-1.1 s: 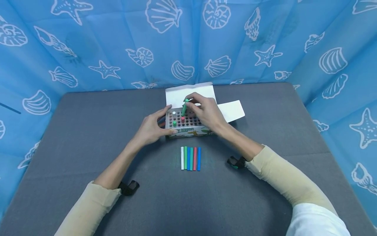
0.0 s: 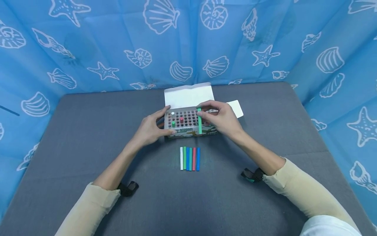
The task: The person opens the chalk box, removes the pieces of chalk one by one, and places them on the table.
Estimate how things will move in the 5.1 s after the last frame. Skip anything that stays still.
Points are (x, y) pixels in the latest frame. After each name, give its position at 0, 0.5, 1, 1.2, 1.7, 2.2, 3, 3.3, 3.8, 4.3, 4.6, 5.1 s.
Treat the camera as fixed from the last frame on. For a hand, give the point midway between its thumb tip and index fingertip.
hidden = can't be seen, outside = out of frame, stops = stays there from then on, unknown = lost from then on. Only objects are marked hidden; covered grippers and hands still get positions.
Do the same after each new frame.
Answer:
light green chalk stick: (200, 121) (205, 134) (206, 146) (205, 151) (204, 159) stops
right hand: (201, 111) (207, 124) (209, 136) (208, 141) (207, 148) (208, 148) (205, 144) (204, 137) (200, 125) (193, 118) (189, 117) (185, 119)

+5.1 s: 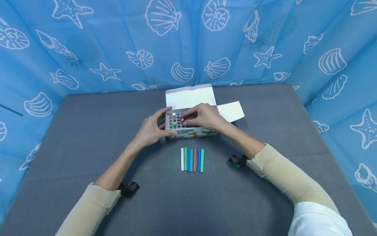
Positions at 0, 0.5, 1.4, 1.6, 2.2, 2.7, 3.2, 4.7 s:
red chalk stick: (182, 121) (183, 121) (186, 115) (190, 114) (198, 121) (206, 132) (211, 142) (207, 161)
right hand: (186, 120) (185, 120) (190, 109) (194, 107) (203, 111) (210, 121) (214, 132) (212, 149)

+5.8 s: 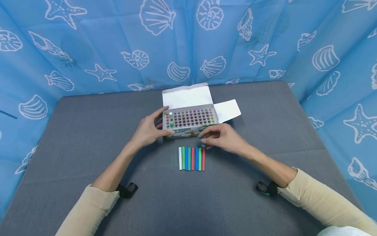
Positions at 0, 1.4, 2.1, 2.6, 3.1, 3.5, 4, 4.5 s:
green chalk stick: (171, 124) (171, 124) (171, 124) (171, 124) (172, 122) (173, 120) (174, 119) (177, 115)
right hand: (205, 140) (182, 119) (177, 121) (174, 125) (175, 123) (176, 119) (178, 116) (181, 109)

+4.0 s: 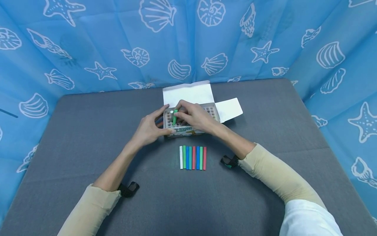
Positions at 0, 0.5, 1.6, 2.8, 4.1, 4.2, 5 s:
green chalk stick: (175, 117) (178, 114) (201, 127) (211, 148) (209, 158) stops
right hand: (179, 114) (182, 107) (203, 117) (213, 138) (215, 146) (214, 146) (207, 139)

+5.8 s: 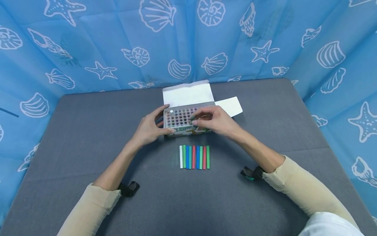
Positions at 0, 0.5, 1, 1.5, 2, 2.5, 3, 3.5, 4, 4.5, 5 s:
white chalk stick: (171, 112) (171, 112) (171, 112) (171, 112) (171, 113) (173, 112) (175, 111) (176, 108) (181, 106) (189, 108) (198, 114)
right hand: (196, 121) (187, 113) (181, 110) (179, 111) (175, 114) (176, 113) (179, 107) (180, 104) (185, 102) (193, 103) (200, 108)

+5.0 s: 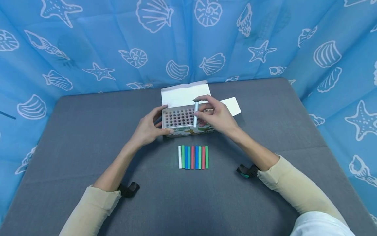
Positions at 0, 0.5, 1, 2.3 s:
white chalk stick: (196, 115) (202, 123) (207, 134) (211, 156)
right hand: (198, 109) (204, 115) (210, 125) (213, 148)

